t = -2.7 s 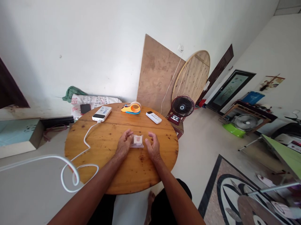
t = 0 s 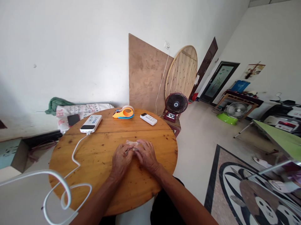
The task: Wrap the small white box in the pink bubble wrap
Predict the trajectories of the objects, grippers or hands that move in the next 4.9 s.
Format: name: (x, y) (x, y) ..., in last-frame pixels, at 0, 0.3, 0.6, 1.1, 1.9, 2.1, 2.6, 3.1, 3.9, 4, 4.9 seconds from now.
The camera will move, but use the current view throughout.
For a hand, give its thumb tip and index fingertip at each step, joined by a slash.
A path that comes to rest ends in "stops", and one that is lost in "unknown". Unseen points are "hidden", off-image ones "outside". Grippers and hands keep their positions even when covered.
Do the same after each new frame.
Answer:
left hand: (131, 149)/(134, 146) (131, 150)/(134, 147) (132, 149)/(135, 147) (132, 149)/(134, 147) (132, 149)/(133, 146) (133, 148)/(130, 142) (133, 147)/(129, 140) (132, 148)/(130, 140) (132, 147)/(133, 145) stops
right hand: (137, 151)/(134, 147) (137, 152)/(136, 142) (136, 152)/(134, 147) (137, 152)/(134, 146) (137, 152)/(135, 144) (136, 151)/(133, 145) (136, 152)/(137, 143) (138, 151)/(138, 142) (139, 139)/(139, 134) (138, 138)/(138, 134) (137, 147)/(135, 147)

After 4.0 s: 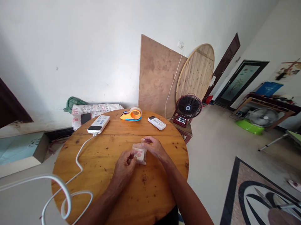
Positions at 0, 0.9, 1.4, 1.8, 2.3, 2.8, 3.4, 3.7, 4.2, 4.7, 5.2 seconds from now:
right hand: (143, 144)/(143, 139) (142, 156)/(140, 155) (144, 150)/(143, 152) (142, 152)/(139, 140) (142, 151)/(140, 141) (141, 149)/(140, 141) (140, 146)/(139, 140) (142, 144)/(140, 141) (141, 145)/(139, 142) (142, 145)/(137, 143) (143, 142)/(139, 143)

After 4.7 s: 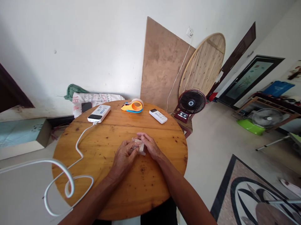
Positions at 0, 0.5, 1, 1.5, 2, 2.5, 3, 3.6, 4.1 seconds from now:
right hand: (142, 137)/(137, 135) (143, 135)/(139, 135) (146, 133)/(142, 133) (147, 134)/(145, 132) (144, 139)/(145, 132) (143, 136)/(142, 136) (144, 137)/(145, 131) (144, 135)/(143, 132) (143, 141)/(140, 140)

